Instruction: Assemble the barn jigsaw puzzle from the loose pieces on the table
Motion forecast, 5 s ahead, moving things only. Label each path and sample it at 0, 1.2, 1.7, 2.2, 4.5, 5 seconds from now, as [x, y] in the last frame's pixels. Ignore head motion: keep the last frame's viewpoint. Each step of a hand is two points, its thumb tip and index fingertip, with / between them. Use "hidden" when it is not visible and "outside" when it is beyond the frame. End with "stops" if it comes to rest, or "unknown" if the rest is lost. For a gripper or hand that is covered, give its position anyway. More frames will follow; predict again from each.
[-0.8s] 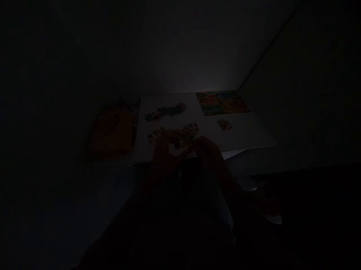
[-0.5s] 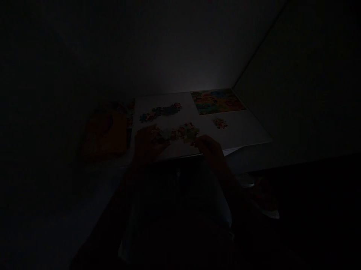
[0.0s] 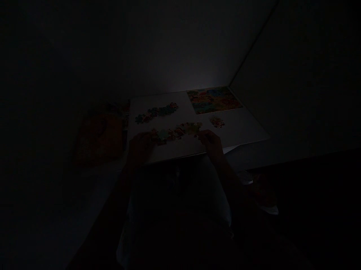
yellow-green puzzle piece: [193, 128] [196, 131] [199, 128] [201, 127] [218, 121] [216, 121]
right hand: [197, 133]/[199, 139] [201, 133]/[202, 138] [203, 132]/[204, 137] [206, 131]/[206, 136] [224, 126]/[228, 134] [186, 126]/[186, 123]

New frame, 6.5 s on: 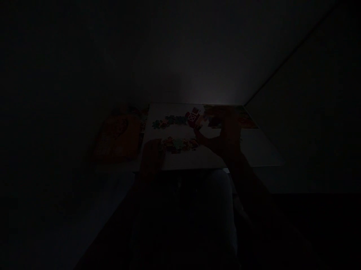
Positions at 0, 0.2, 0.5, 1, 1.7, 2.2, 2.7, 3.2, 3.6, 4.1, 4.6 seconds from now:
red barn-window puzzle piece: [195, 118] [206, 122] [190, 142] hidden hidden hidden hidden hidden hidden hidden hidden
blue puzzle piece: hidden hidden [187, 121] [183, 121] [194, 112] hidden hidden hidden hidden hidden hidden
teal puzzle piece: hidden hidden hidden hidden hidden [188, 119] [188, 119] [188, 119] [187, 119] [191, 124] [185, 146]
left hand: [164, 147]/[162, 141] [164, 147]/[162, 141] [164, 147]/[163, 142] [165, 149]/[164, 141] [164, 148]/[164, 142] [165, 147]/[162, 141] [165, 147]/[163, 141] [178, 127]/[175, 117] [185, 121]/[184, 122] [183, 124]/[182, 130] [181, 145]/[176, 148]
right hand: [197, 130]/[203, 113] [204, 137]/[214, 118] [187, 146]/[192, 136] [178, 124]/[185, 119] [193, 119]/[196, 105] [250, 131]/[232, 131] [244, 138]/[250, 147] [212, 144]/[212, 141] [214, 143]/[213, 140] [214, 143]/[213, 142] [190, 149]/[189, 148]

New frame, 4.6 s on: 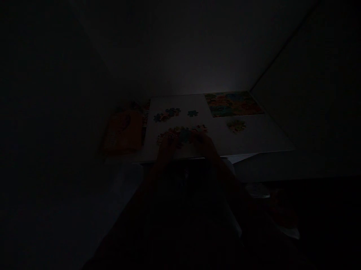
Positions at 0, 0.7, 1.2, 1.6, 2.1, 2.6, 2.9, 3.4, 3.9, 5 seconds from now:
red patterned puzzle piece: hidden hidden [184, 132] [182, 129] [203, 121] [236, 126] hidden hidden hidden hidden
dark red puzzle piece: hidden hidden hidden hidden hidden hidden [201, 129] [203, 127] [210, 116] hidden
left hand: [180, 135]/[176, 139] [167, 134]/[163, 138] [174, 139]/[168, 140] [166, 134]/[167, 139] [169, 136]/[168, 142] [170, 139]/[166, 136] [172, 141]/[166, 136] [172, 139]/[168, 139] [170, 143]/[167, 140] [165, 118]/[162, 116]
right hand: [189, 138]/[190, 138] [195, 134]/[197, 134] [183, 134]/[184, 134] [185, 129]/[188, 134] [209, 123]/[211, 128] [242, 123]/[245, 126] [204, 130]/[206, 131] [208, 126]/[209, 130] [204, 119]/[206, 117] [207, 132]/[208, 132]

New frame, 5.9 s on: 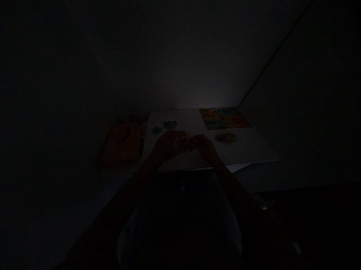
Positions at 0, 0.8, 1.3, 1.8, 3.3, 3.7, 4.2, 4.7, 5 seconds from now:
red and white puzzle piece: [190, 143] [202, 135] [228, 133] [230, 136] hidden hidden hidden hidden hidden
pink and red puzzle piece: [179, 140] [168, 136] [180, 134] [194, 143] hidden hidden hidden hidden hidden
green knobbed puzzle piece: [157, 130] [157, 130] [157, 130] [157, 130] hidden [176, 141] hidden hidden hidden
left hand: [182, 143]/[182, 134] [176, 139]/[169, 133] [172, 135]/[177, 136] [196, 147]/[193, 147] unknown
right hand: [192, 139]/[193, 142] [213, 132]/[214, 136] [237, 134]/[236, 137] [231, 132]/[231, 134] [229, 145]/[235, 143] [206, 146]/[207, 147] [213, 137]/[212, 144] [214, 140]/[220, 132] [215, 142]/[217, 134]

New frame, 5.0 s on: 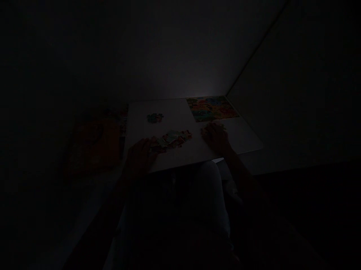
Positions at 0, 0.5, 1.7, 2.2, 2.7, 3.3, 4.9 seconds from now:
blue multicolored puzzle piece: [155, 118] [155, 118] [153, 124] [178, 127] hidden hidden hidden
left hand: [156, 153]/[152, 141] [156, 153]/[152, 141] [150, 144]/[145, 137] [155, 144]/[155, 146] [159, 148]/[158, 149] [153, 147]/[153, 148] [172, 158]/[169, 145]
right hand: [204, 135]/[206, 126] [217, 133]/[222, 122] [148, 122]/[154, 122] [179, 129]/[176, 127] unknown

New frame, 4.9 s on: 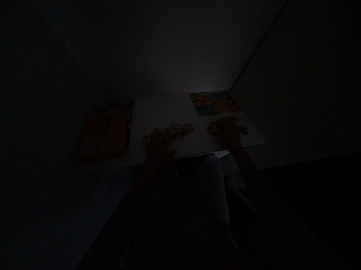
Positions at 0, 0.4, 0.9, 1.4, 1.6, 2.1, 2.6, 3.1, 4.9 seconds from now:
left hand: [174, 149]/[172, 137] [170, 132]/[165, 120] [173, 119]/[162, 109] [170, 126]/[174, 121] [170, 130]/[175, 127] [178, 116]/[180, 110] [180, 117]/[176, 107] [180, 120]/[180, 111] [159, 123]/[158, 117]
right hand: [210, 132]/[211, 122] [180, 133]/[182, 123] [178, 136]/[177, 129] [180, 132]/[184, 123] [180, 132]/[184, 121] [177, 134]/[182, 123] [177, 133]/[181, 123] [178, 132]/[181, 123] [183, 131]/[184, 125]

